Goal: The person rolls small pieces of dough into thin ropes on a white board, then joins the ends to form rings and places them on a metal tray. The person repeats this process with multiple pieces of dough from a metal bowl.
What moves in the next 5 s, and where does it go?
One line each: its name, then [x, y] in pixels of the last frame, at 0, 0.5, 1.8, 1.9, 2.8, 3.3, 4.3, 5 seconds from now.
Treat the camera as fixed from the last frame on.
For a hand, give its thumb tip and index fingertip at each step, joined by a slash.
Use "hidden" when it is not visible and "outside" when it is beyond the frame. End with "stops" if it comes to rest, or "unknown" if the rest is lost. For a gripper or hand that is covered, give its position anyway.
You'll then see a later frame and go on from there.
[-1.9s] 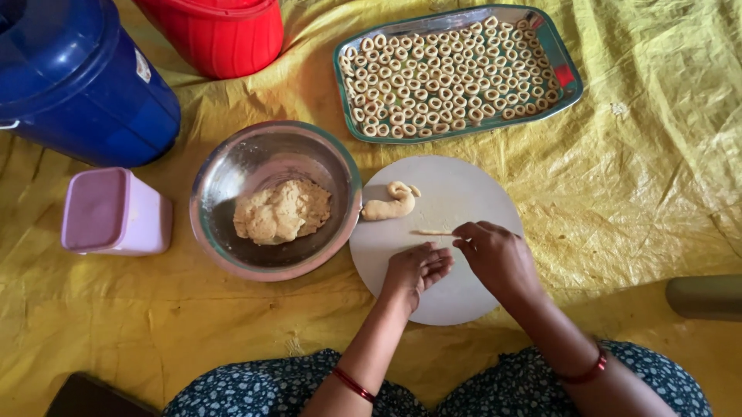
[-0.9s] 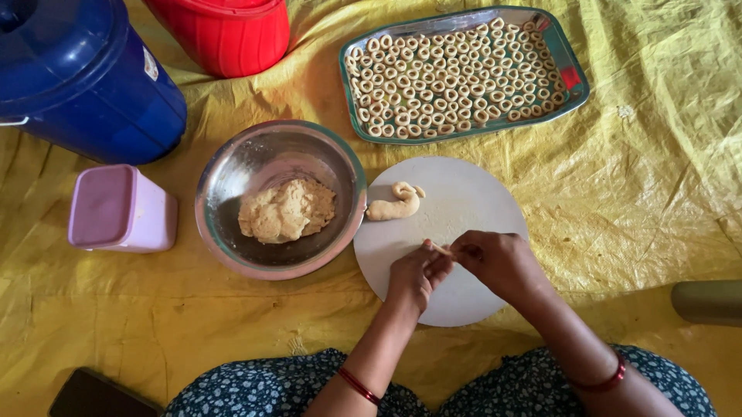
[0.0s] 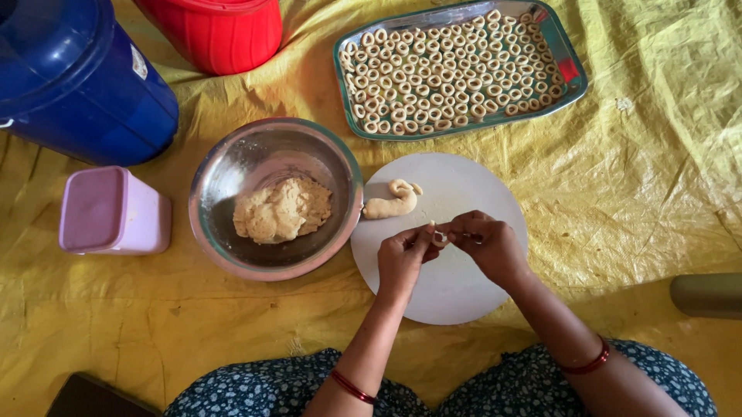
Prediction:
small dough rope ring: [439, 237] [442, 241] [460, 269] [458, 272] [446, 259] [447, 256] [469, 194] [482, 117]
tiny dough scrap: hidden hidden [468, 228] [460, 219] [432, 216] stops
left hand: [430, 226]/[438, 232] [436, 232]/[443, 239] [448, 251]/[455, 243] [451, 256]/[455, 246] [447, 250]/[447, 240] [440, 248]/[443, 233] [421, 229]/[426, 216] [418, 223]/[426, 211]
right hand: [451, 236]/[446, 225] [446, 242]/[443, 215] [468, 227]/[459, 225] [464, 224]/[457, 214] [484, 209]/[475, 197] [453, 247]/[446, 233] [478, 197]/[478, 190] [483, 117]/[495, 116]

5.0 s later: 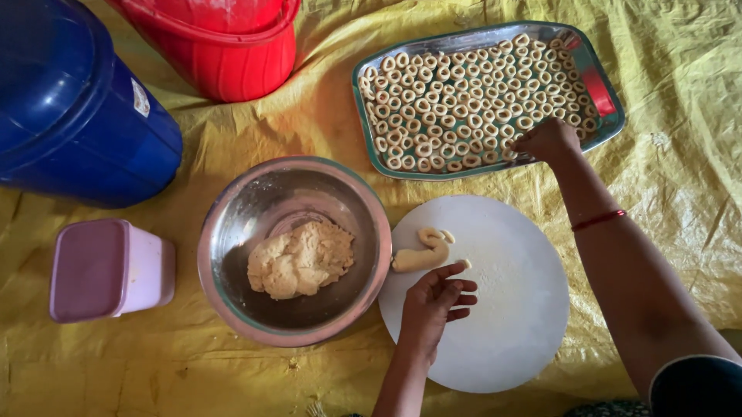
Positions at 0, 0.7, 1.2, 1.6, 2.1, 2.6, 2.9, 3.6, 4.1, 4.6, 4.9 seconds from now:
thick curled dough log: [423, 254] [423, 254] [423, 254] [423, 254] [423, 254] [436, 266] [436, 280] [436, 285] [428, 273] stops
left hand: [457, 285]/[464, 268] [456, 286]/[465, 270] [454, 286]/[464, 270] [453, 286]/[464, 271] [400, 275]/[401, 259] [447, 306]/[413, 256] [446, 296]/[404, 250] [432, 286]/[413, 261] [421, 288]/[420, 264] [422, 288]/[426, 265] [421, 290]/[433, 272]
right hand: [510, 149]/[522, 148] [511, 145]/[541, 135] [528, 147]/[531, 136] [553, 146]/[552, 149] [465, 277]/[444, 239] [443, 259]/[426, 246] [452, 277]/[425, 273] [450, 257]/[448, 251] [482, 339]/[492, 296] [456, 366]/[487, 305] [446, 356]/[480, 297]

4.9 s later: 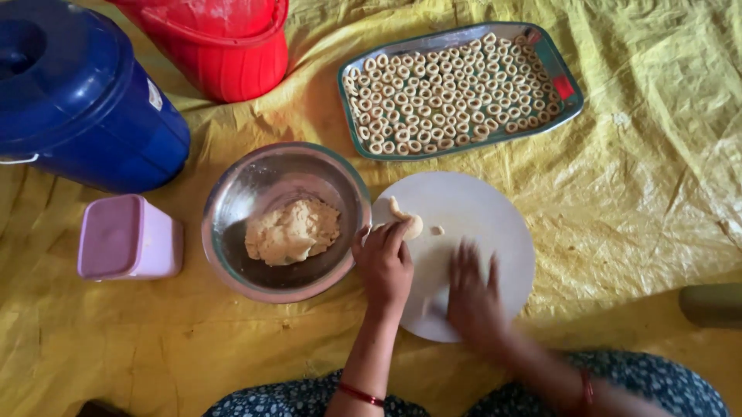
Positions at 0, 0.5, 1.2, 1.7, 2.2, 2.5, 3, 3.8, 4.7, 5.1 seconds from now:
thin dough rope: hidden hidden [434, 267] [446, 252] [457, 239] hidden hidden hidden hidden hidden
right hand: [431, 306]/[458, 251] [417, 319]/[448, 259] [429, 316]/[448, 254] [423, 303]/[446, 244] [431, 284]/[458, 227] [436, 277]/[465, 223] [429, 279]/[461, 222] [450, 247]/[442, 216] [432, 280]/[449, 224] [427, 278]/[444, 220]

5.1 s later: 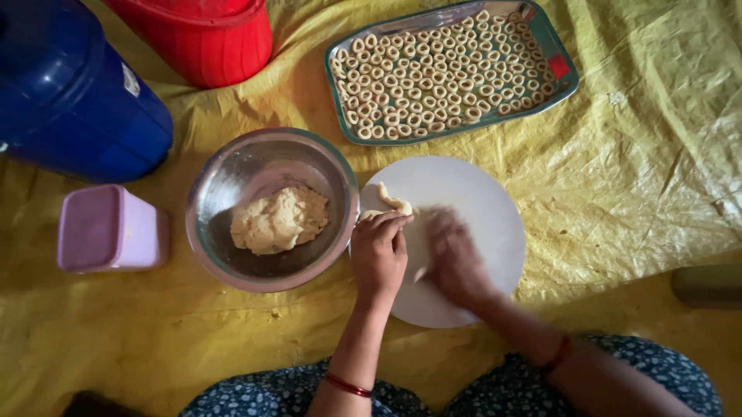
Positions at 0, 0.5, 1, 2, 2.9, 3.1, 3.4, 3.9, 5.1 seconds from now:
thin dough rope: hidden [464, 222] hidden hidden [437, 235] [445, 247] [458, 240] [458, 240] [455, 216]
left hand: [398, 228]/[407, 217] [401, 227]/[409, 219] [398, 229]/[407, 220] [401, 226]/[408, 218] [419, 249]/[429, 233] [411, 239]/[415, 226] [409, 235]/[415, 222] [415, 228]/[416, 217] [406, 224]/[403, 204]
right hand: [419, 272]/[436, 212] [499, 194]/[515, 161] [442, 231]/[459, 178] [441, 225]/[464, 179] [454, 246]/[453, 241] [460, 237]/[456, 231] [470, 221]/[471, 202] [469, 247]/[462, 217] [420, 277]/[425, 219]

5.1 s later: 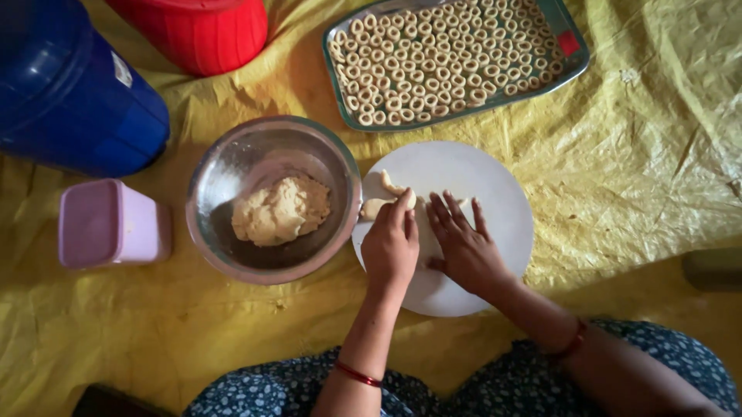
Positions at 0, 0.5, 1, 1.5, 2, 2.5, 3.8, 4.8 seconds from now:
thin dough rope: [461, 204] [469, 214] [438, 223] [453, 219] [468, 216] [447, 211] [457, 226] [524, 267]
left hand: [410, 213]/[407, 192] [409, 213]/[407, 191] [410, 214]/[407, 195] [410, 212]/[408, 191] [408, 213]/[406, 193] [423, 229]/[417, 219] [446, 223]/[443, 217] [414, 290]/[409, 276]
right hand: [425, 267]/[430, 208] [421, 277]/[433, 213] [434, 271]/[446, 217] [424, 285]/[444, 220] [420, 286]/[439, 223] [473, 213]/[473, 200] [460, 229]/[464, 222] [532, 266]/[528, 254]

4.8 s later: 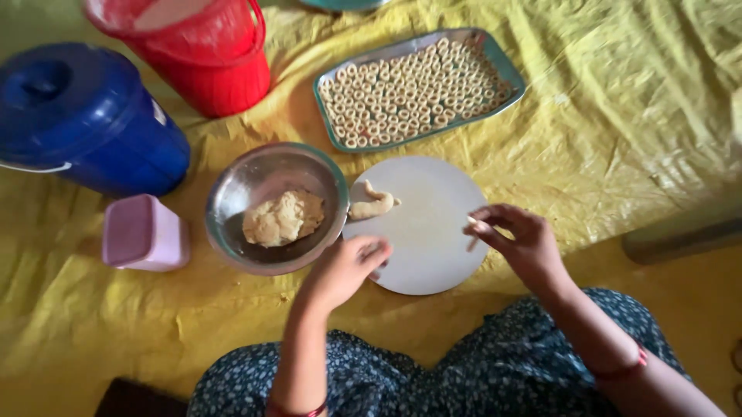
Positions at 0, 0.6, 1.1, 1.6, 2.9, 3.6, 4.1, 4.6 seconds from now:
thin dough rope: [474, 232] [682, 319] [634, 286] [458, 236] [438, 216] hidden hidden [447, 235]
right hand: [478, 229]/[476, 221] [708, 315]/[688, 290] [665, 283]/[636, 257] [467, 236]/[462, 225] [460, 243]/[445, 208] [461, 251]/[444, 214] [458, 253]/[438, 217] [469, 272]/[453, 234]

